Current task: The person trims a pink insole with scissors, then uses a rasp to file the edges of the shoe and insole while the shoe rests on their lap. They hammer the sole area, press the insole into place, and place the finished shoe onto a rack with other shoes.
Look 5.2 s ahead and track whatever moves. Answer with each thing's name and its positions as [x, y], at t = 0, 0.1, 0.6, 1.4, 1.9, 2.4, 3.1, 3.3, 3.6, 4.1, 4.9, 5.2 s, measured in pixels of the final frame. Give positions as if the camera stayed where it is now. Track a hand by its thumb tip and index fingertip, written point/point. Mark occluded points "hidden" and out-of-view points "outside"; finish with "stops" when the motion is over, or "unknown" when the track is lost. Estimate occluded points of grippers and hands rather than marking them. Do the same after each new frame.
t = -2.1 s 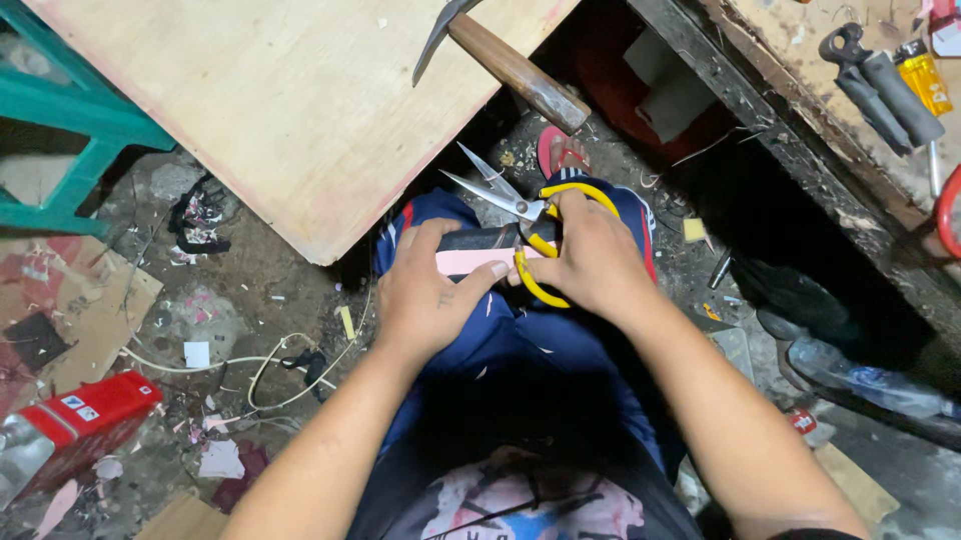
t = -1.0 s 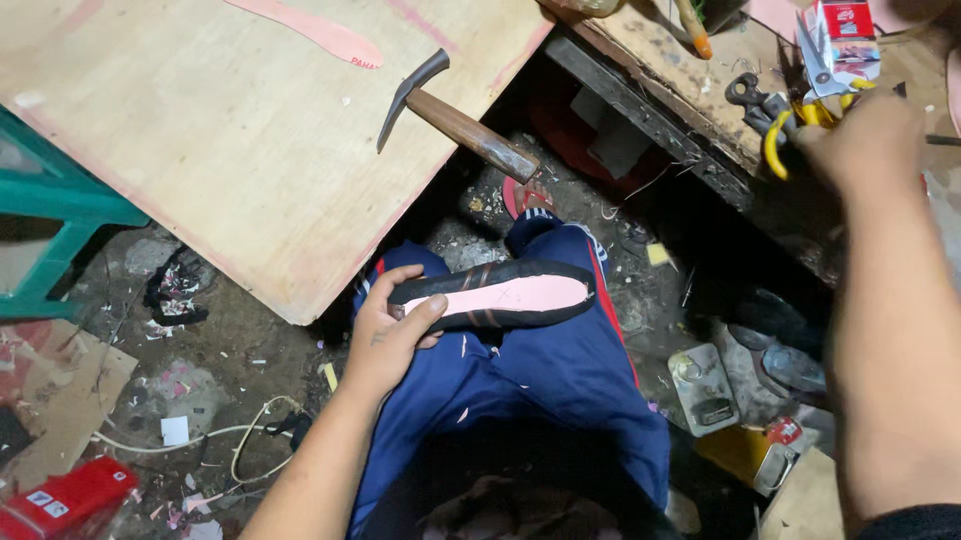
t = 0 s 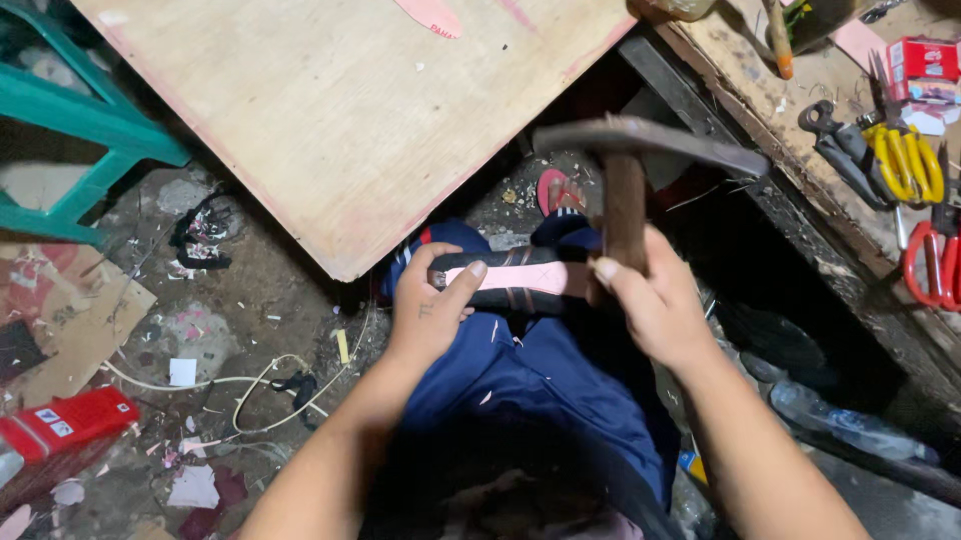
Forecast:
black shoe with pink insole: [518, 279] [531, 278] [531, 276] [531, 276] [540, 283] [536, 277] [548, 277] stops
wooden-handled hammer: [625, 195] [664, 237] [661, 331] [566, 298] [512, 305] [585, 317] [717, 332] [724, 321] [730, 337] [635, 315] [641, 293] [575, 331]
left hand: [479, 268]/[464, 254] [481, 267]/[465, 253] [482, 260]/[467, 250] [465, 254]/[468, 244] [418, 241]/[469, 249] [506, 301]/[496, 253] [507, 316]/[508, 251] [505, 318]/[510, 255] [506, 317]/[510, 255] [508, 317]/[513, 257] [516, 326]/[509, 252] [513, 323]/[509, 241]
right hand: [612, 266]/[602, 239] [650, 317]/[644, 283] [601, 352]/[624, 323] [558, 353]/[578, 332] [524, 360]/[545, 340] [580, 366]/[600, 320] [677, 356]/[690, 351] [672, 361]/[677, 362] [659, 361]/[669, 364] [628, 366]/[645, 354] [626, 362]/[639, 350] [573, 370]/[589, 356]

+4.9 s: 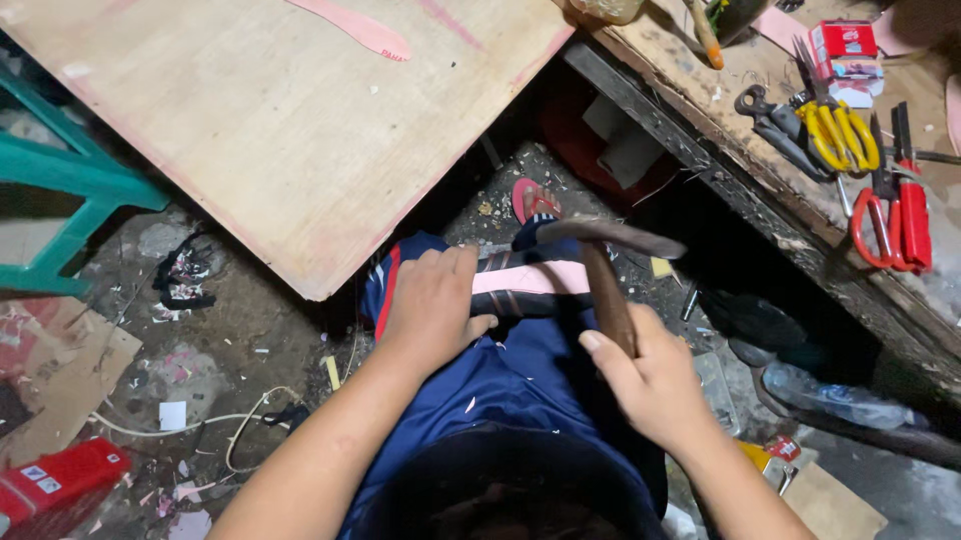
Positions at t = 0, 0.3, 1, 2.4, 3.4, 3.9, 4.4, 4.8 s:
black shoe with pink insole: [508, 282] [512, 281] [527, 317] [461, 326] [484, 351] [487, 352] [496, 355] [500, 355]
wooden-handled hammer: [604, 282] [546, 326] [611, 247] [463, 131] stops
red utility knife: [908, 183] [908, 183] [908, 183] hidden [523, 283] [526, 288] [540, 300] [548, 309]
left hand: [490, 328]/[474, 256] [487, 326]/[474, 246] [518, 358]/[496, 299] [445, 295]/[471, 256] [443, 255]/[500, 264] [451, 265]/[495, 264] [467, 265]/[512, 282] [476, 270]/[514, 293]
right hand: [598, 352]/[612, 340] [549, 365]/[565, 351] [594, 293]/[615, 250] unknown

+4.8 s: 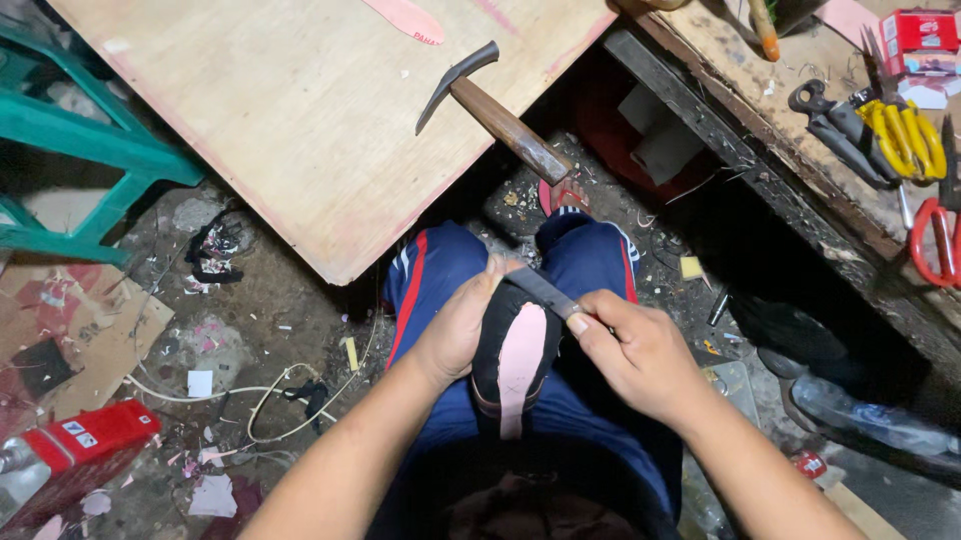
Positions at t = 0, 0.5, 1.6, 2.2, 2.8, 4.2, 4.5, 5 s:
black shoe with pink insole: [518, 353] [514, 344] [513, 305] [527, 325] [537, 356] [558, 375] [556, 366] [543, 341]
red utility knife: [571, 309] [570, 308] [545, 354] [543, 378] [550, 420] [665, 423] [661, 362] [600, 418]
left hand: [498, 264]/[537, 289] [488, 252]/[537, 282] [446, 265]/[489, 244] [448, 293]/[488, 271] [471, 330]/[500, 302] [516, 351]/[542, 319] [513, 338]/[541, 309] [479, 301]/[520, 279]
right hand: [575, 319]/[575, 316] [583, 325]/[585, 317] [561, 384]/[552, 342] [558, 410]/[550, 366] [557, 436]/[554, 390] [582, 431]/[610, 369] [587, 351]/[604, 327] [585, 418]/[586, 374]

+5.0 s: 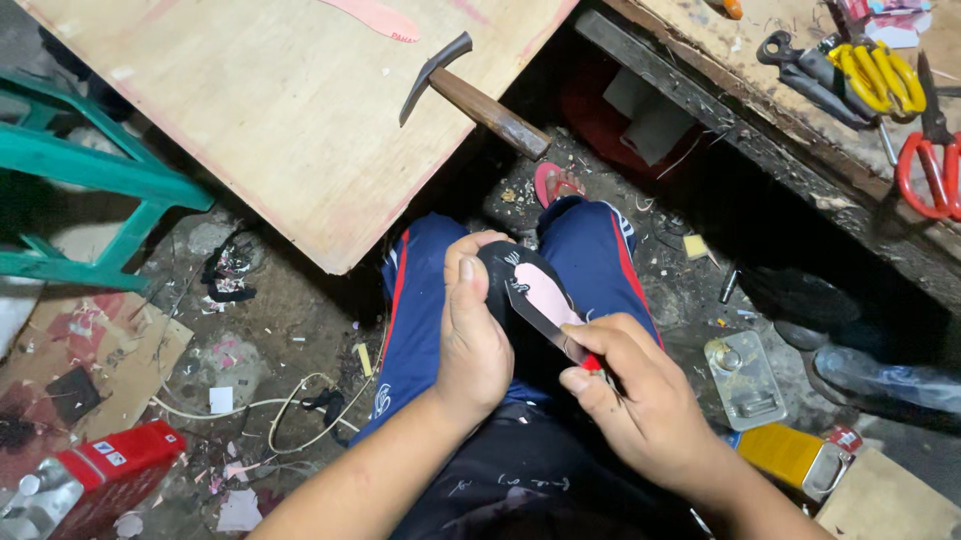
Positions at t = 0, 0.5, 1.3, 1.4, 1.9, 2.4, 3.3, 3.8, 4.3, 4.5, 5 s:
black shoe with pink insole: [529, 300] [543, 314] [537, 309] [538, 302] [533, 300] [513, 280] [561, 334] [477, 296] [486, 290] stops
red utility knife: [580, 354] [590, 371] [676, 372] [637, 351] [630, 303] [685, 310] [713, 280] [580, 332] [540, 307] stops
left hand: [463, 265]/[502, 243] [506, 293]/[513, 258] [491, 288]/[501, 245] [515, 300]/[502, 242] [546, 317]/[527, 243] [504, 269]/[488, 228] [506, 406]/[491, 328] [425, 321]/[426, 261] [443, 257]/[439, 252] [446, 254]/[443, 250] [445, 248]/[445, 250]
right hand: [576, 372]/[575, 330] [591, 401]/[589, 357] [639, 389]/[626, 354] [619, 369]/[610, 327] [564, 308]/[585, 267] [634, 322]/[635, 305] [655, 302]/[667, 302] [581, 362]/[576, 301] [553, 329]/[539, 293] stops

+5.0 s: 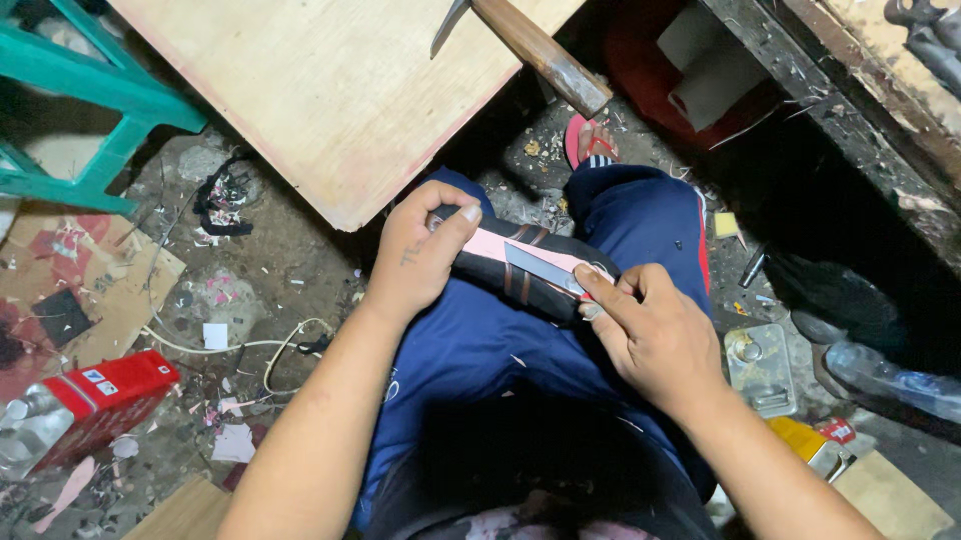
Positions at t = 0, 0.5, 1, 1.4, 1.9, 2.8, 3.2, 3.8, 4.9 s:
black shoe with pink insole: [518, 261] [521, 261] [524, 267] [526, 264] [525, 264] [528, 269] [503, 266] [517, 308] [526, 308]
red utility knife: [578, 288] [558, 282] [582, 284] [574, 270] [585, 278] [627, 264] [541, 241] [617, 311] [567, 306]
left hand: [474, 214]/[472, 215] [477, 219]/[475, 217] [471, 215]/[473, 216] [446, 194]/[470, 204] [450, 198]/[465, 217] [453, 199]/[465, 215] [455, 207]/[460, 215] [477, 204]/[488, 218] [488, 211]/[496, 224]
right hand: [588, 315]/[579, 275] [572, 316]/[563, 273] [594, 310]/[581, 271] [591, 298]/[575, 259] [593, 303]/[581, 267] [613, 285]/[615, 252] [554, 259]/[563, 213] [624, 321]/[606, 308] [564, 311]/[561, 293]

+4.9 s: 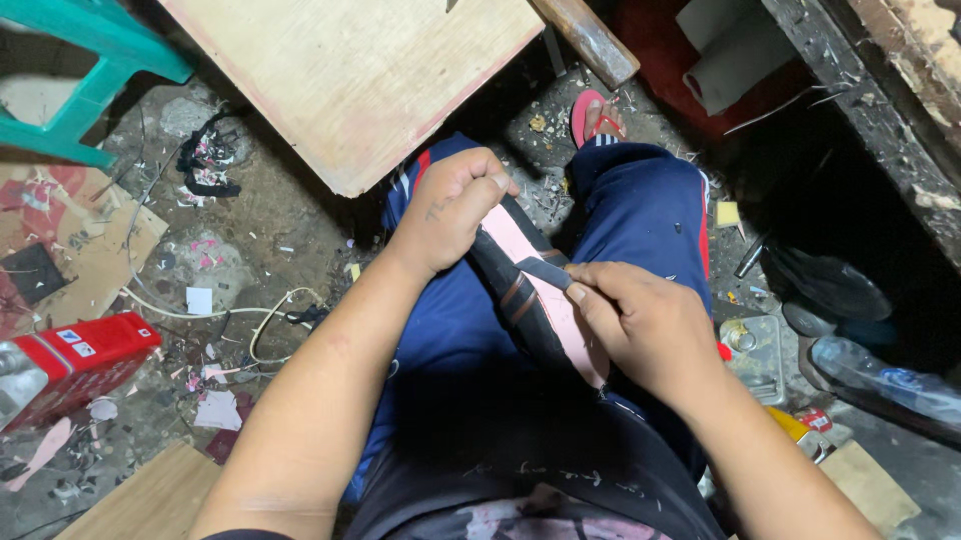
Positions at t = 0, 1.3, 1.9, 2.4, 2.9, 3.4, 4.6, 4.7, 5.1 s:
red utility knife: [578, 288] [586, 311] [588, 327] [585, 333] [590, 316] [585, 309] [598, 305] [641, 302] [606, 316]
left hand: [500, 184]/[506, 198] [505, 188]/[513, 203] [502, 193]/[511, 207] [493, 191]/[506, 205] [493, 193]/[504, 206] [493, 191]/[504, 205] [497, 188]/[508, 200] [494, 184]/[507, 199] [504, 203]/[512, 212]
right hand: [575, 293]/[572, 274] [585, 322]/[590, 308] [586, 338]/[591, 324] [585, 341]/[591, 328] [593, 326]/[593, 307] [588, 318]/[588, 300] [605, 322]/[609, 292] [605, 315]/[620, 269] [562, 315]/[582, 266]

